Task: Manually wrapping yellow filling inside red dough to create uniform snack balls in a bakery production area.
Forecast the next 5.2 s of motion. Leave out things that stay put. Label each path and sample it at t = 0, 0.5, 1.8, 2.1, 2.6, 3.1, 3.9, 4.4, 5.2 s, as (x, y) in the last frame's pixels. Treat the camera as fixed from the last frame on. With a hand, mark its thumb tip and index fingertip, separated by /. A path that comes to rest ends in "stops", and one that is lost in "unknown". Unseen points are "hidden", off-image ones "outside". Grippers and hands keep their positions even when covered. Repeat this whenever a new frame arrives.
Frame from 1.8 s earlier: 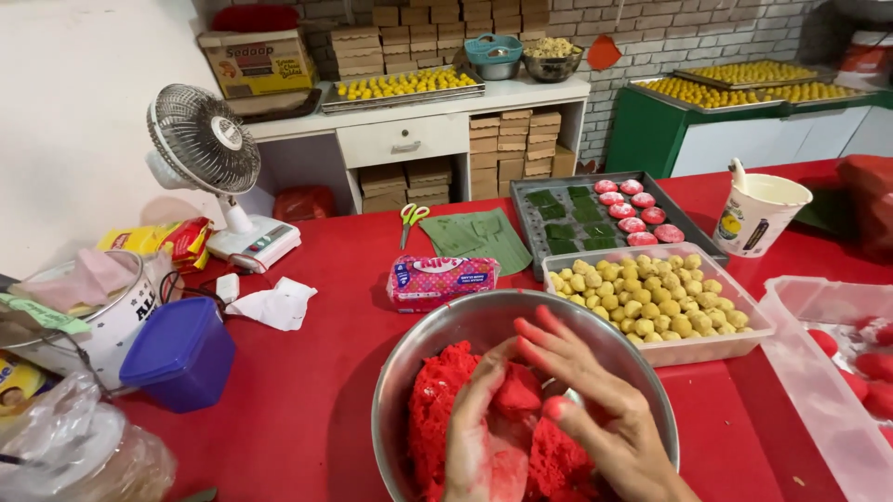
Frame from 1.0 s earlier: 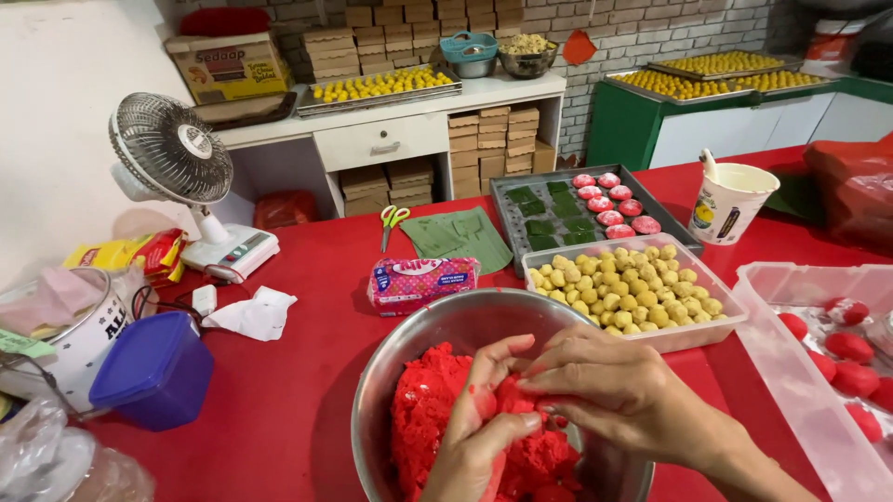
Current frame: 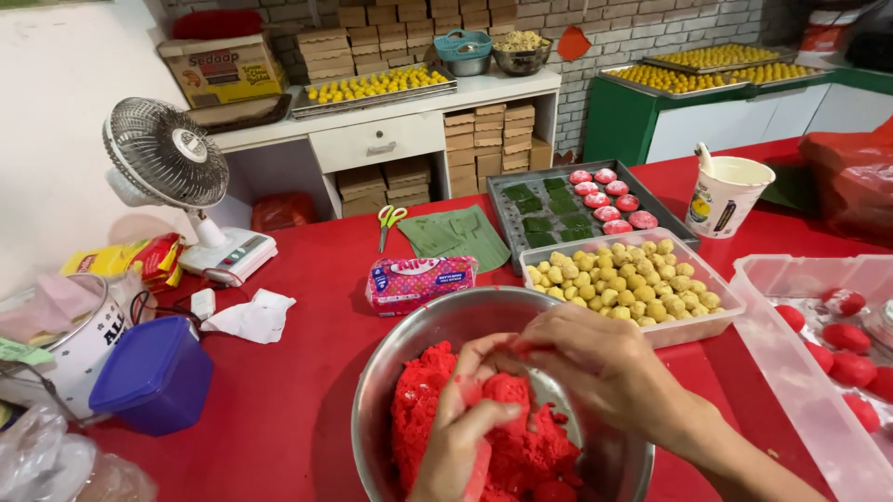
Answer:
red dough ball: (505, 397) (479, 397) (438, 398) (428, 403) (444, 411) (452, 410) (452, 416) (451, 407) (458, 401)
left hand: (517, 406)/(519, 341) (478, 360)/(488, 334) (416, 355)/(433, 321) (423, 373)/(419, 318) (435, 386)/(446, 323) (444, 378)/(445, 323) (455, 396)/(462, 338) (449, 376)/(444, 338) (480, 385)/(473, 353)
right hand: (527, 365)/(514, 355) (489, 346)/(482, 335) (476, 410)/(492, 415) (516, 354)/(509, 342) (457, 438)/(455, 386) (486, 403)/(458, 372) (470, 422)/(468, 403) (490, 413)/(481, 384) (488, 420)/(485, 412)

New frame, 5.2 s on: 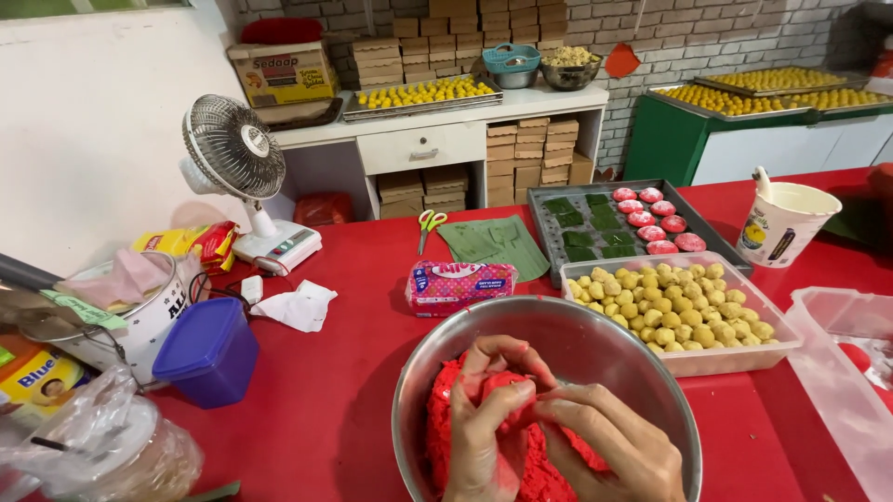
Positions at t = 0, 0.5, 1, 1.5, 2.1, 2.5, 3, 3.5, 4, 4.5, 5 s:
red dough ball: (508, 400) (522, 409) (522, 412) (510, 415) (510, 398) (521, 396) (514, 391) (511, 387) (514, 378) (528, 385) (536, 388)
left hand: (531, 387)/(524, 356) (519, 370)/(546, 361) (547, 394)/(554, 361) (501, 384)/(524, 346) (484, 351)/(514, 333) (488, 351)/(514, 330) (505, 367)/(504, 331) (488, 367)/(499, 333) (517, 372)/(495, 332) (523, 381)/(518, 334) (545, 385)/(529, 338)
right hand: (538, 422)/(535, 414) (549, 411)/(555, 397) (551, 406)/(548, 387) (539, 425)/(516, 378) (514, 430)/(513, 365) (524, 396)/(510, 340) (554, 386)/(542, 348) (564, 401)/(557, 389) (534, 406)/(535, 386) (554, 399)/(559, 384) (566, 383)/(552, 359)

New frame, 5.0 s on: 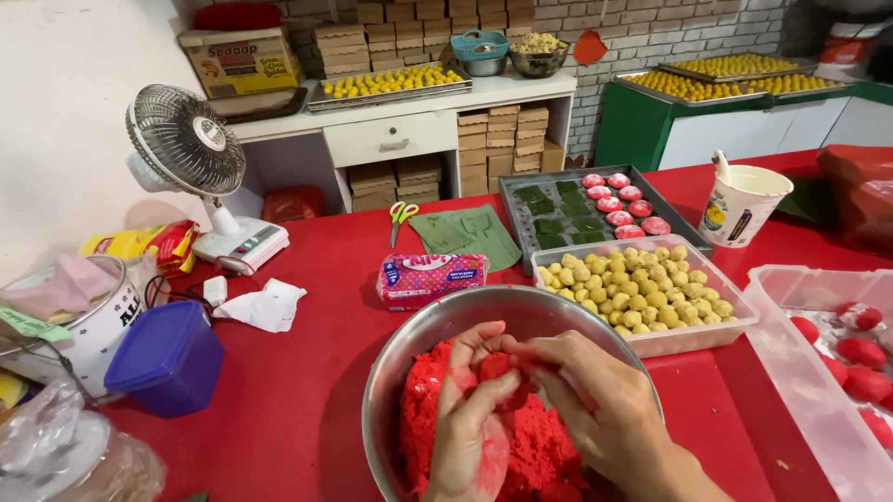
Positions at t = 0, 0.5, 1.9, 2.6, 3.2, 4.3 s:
red dough ball: (504, 379) (497, 383) (473, 411) (495, 426) (497, 423) (471, 419)
left hand: (513, 375)/(498, 329) (495, 367)/(492, 330) (407, 367)/(446, 309) (445, 372)/(472, 320) (427, 354)/(481, 367) (401, 355)/(459, 307)
right hand: (532, 373)/(518, 349) (548, 382)/(542, 330) (470, 452)/(450, 355) (462, 423)/(446, 348) (519, 367)/(449, 310) (441, 443)/(440, 357)

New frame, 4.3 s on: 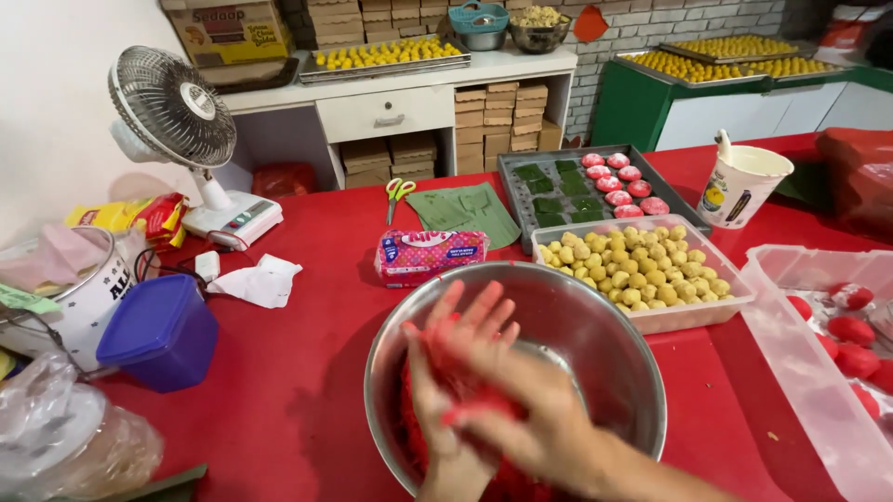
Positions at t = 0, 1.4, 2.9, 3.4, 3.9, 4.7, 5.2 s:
red dough ball: (481, 393) (498, 412) (689, 366) outside hidden hidden hidden
right hand: (454, 417)/(453, 330) (503, 450)/(469, 333) (716, 381)/(674, 337) outside (844, 396)/(808, 345) (452, 440)/(457, 432) (470, 392)/(438, 365)

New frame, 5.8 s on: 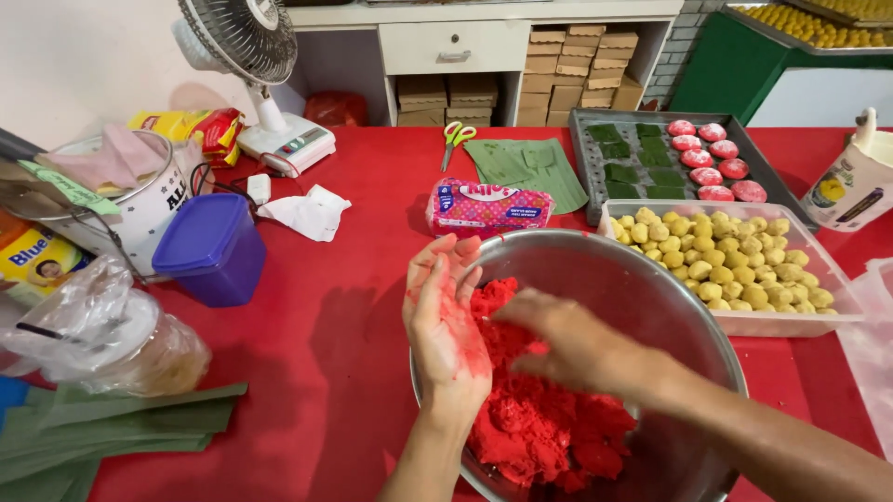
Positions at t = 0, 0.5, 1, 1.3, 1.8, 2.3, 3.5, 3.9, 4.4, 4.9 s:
flattened piece of red dough: hidden (544, 293) (477, 327) (486, 327) (469, 323) (501, 342) (512, 346) (521, 348) (518, 354) (526, 351)
left hand: (442, 263)/(451, 246) (434, 262)/(455, 241) (447, 261)/(495, 233) (458, 258)/(498, 223) (451, 264)/(448, 228) (476, 276)/(529, 233) (472, 277)/(526, 221) (464, 279)/(549, 239) (460, 274)/(565, 237) (503, 278)/(553, 233)
right hand: (513, 368)/(492, 318) (524, 317)/(516, 294) (496, 351)/(476, 302) (512, 357)/(496, 299) (536, 338)/(524, 313) (526, 476)/(500, 349) (553, 469)/(538, 370) (531, 480)/(507, 374) (560, 488)/(532, 380) (543, 489)/(503, 384)

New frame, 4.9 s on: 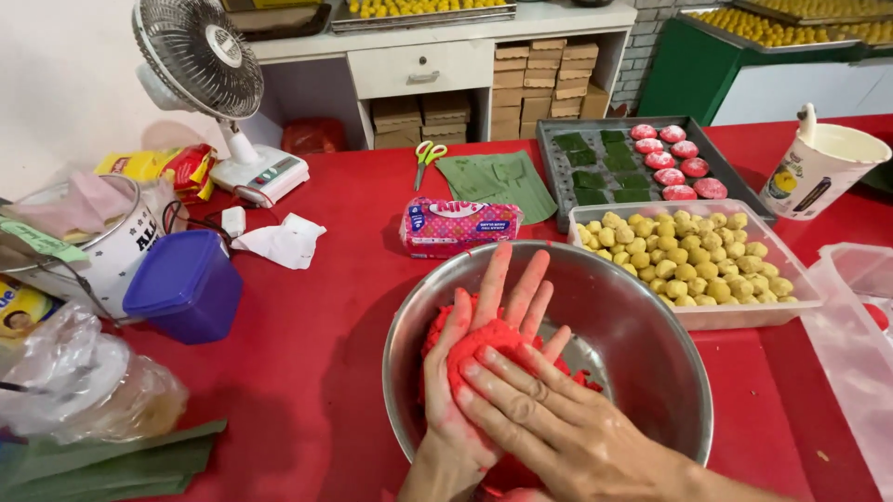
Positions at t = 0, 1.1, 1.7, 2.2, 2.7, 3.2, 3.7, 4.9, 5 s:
flattened piece of red dough: (488, 364) (492, 366) (485, 366) (477, 359) (484, 365) (480, 357) (460, 355) (483, 359) (480, 358)
left hand: (462, 294)/(509, 247) (462, 288)/(523, 246) (449, 288)/(515, 241) (433, 290)/(489, 236) (431, 294)/(481, 234) (433, 294)/(468, 239) (401, 288)/(449, 225) (426, 291)/(488, 234) (427, 292)/(493, 238)
right hand: (510, 499)/(469, 398) (532, 459)/(486, 378) (534, 416)/(507, 354) (562, 368)/(535, 328) (499, 419)/(466, 369) (478, 407)/(464, 386) (579, 414)/(570, 397) (501, 480)/(462, 390) (510, 480)/(463, 383)

